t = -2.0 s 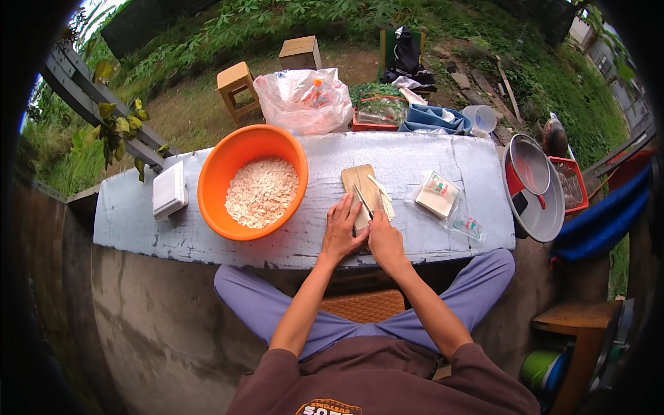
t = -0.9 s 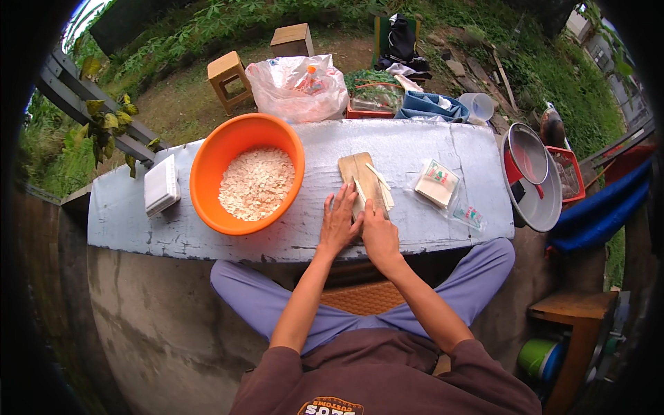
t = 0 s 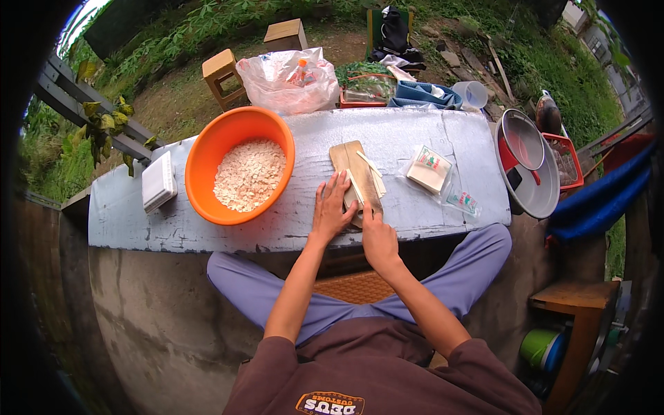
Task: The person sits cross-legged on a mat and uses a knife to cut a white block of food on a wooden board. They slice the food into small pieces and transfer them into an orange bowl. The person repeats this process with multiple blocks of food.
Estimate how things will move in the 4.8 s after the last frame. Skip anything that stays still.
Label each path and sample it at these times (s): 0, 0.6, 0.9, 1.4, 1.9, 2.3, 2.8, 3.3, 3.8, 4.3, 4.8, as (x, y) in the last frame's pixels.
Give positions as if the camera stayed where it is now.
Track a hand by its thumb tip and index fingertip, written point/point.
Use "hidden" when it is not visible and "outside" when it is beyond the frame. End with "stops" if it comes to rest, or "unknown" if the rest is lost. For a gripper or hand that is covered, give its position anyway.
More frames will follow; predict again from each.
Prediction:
kitchen knife: (362, 197) (371, 216) (370, 200) (357, 191) (356, 189) (354, 189) (357, 195) (363, 210) (366, 196) (355, 190) (355, 189)
right hand: (369, 225)/(369, 204) (377, 242)/(378, 220) (371, 226)/(373, 205) (358, 214)/(360, 191) (356, 210)/(360, 191) (357, 210)/(359, 190) (361, 225)/(362, 198) (369, 240)/(368, 213) (370, 225)/(371, 200) (357, 210)/(359, 190) (357, 209)/(359, 189)

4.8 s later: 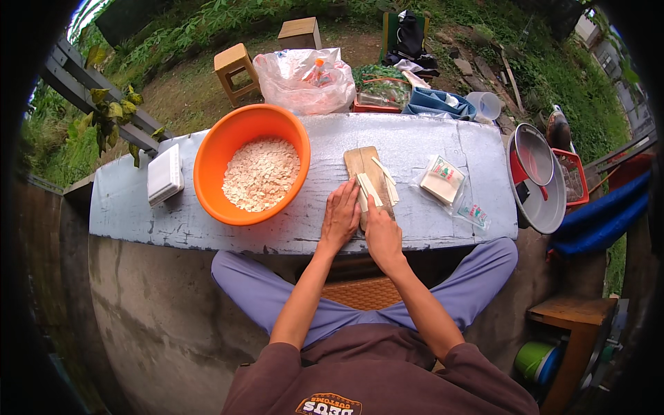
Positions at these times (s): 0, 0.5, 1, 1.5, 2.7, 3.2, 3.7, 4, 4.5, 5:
kitchen knife: (367, 195) (365, 194) (369, 205) (375, 218) (363, 194) (368, 211) (374, 225) (383, 203) (369, 211) (395, 194)
white food sheet (narrow piece): (364, 192) (364, 192) (364, 192) (364, 192) (364, 192) (364, 192) (364, 192) (370, 192) (369, 189) (392, 183)
right hand: (368, 215)/(371, 196) (369, 215)/(370, 193) (374, 231)/(375, 206) (380, 247)/(381, 222) (365, 215)/(366, 195) (374, 238)/(374, 212) (378, 250)/(380, 227) (383, 226)/(387, 208) (371, 233)/(372, 213) (397, 212)/(400, 195)

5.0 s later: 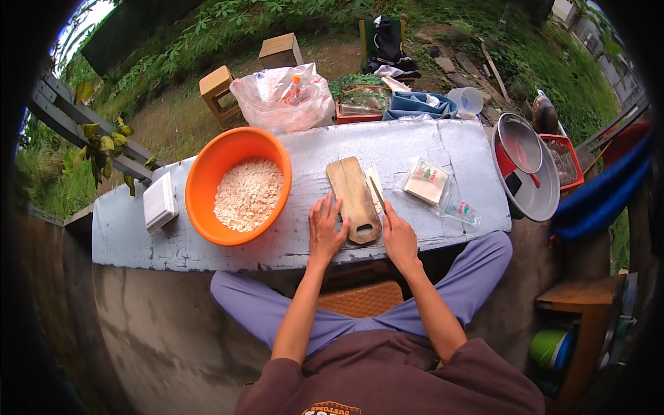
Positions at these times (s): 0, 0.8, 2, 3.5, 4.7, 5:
kitchen knife: (381, 200) (436, 206) (440, 205) (394, 219) (362, 199) (360, 196)
square white food sheet: hidden hidden (422, 188) (350, 208) (343, 204) (343, 204)
left hand: (346, 219)/(339, 199) (416, 204)/(421, 191) (431, 201)/(424, 196) (355, 224)/(350, 204) (360, 218)/(355, 196) (359, 217)/(354, 196)
right hand: (384, 218)/(386, 201) (431, 214)/(441, 200) (434, 216)/(443, 203) (394, 235)/(398, 218) (363, 218)/(366, 200) (363, 218)/(364, 196)

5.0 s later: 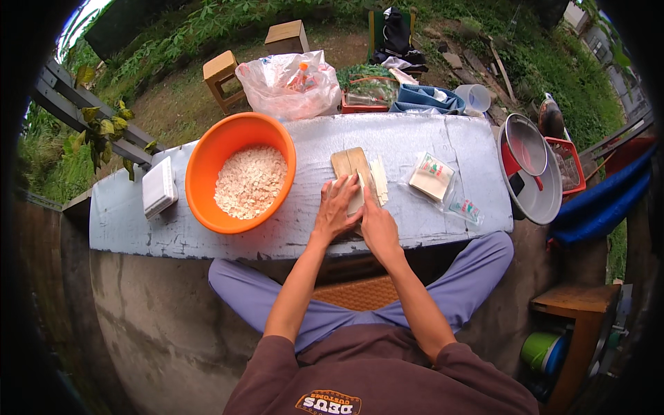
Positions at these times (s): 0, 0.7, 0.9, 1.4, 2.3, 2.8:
kitchen knife: (364, 188) (368, 196) (371, 201) (373, 208) (362, 191) (365, 199)
right hand: (366, 211)/(368, 188) (369, 220)/(371, 198) (372, 227)/(373, 205) (376, 243)/(378, 218) (363, 213)/(365, 191) (367, 222)/(368, 200)

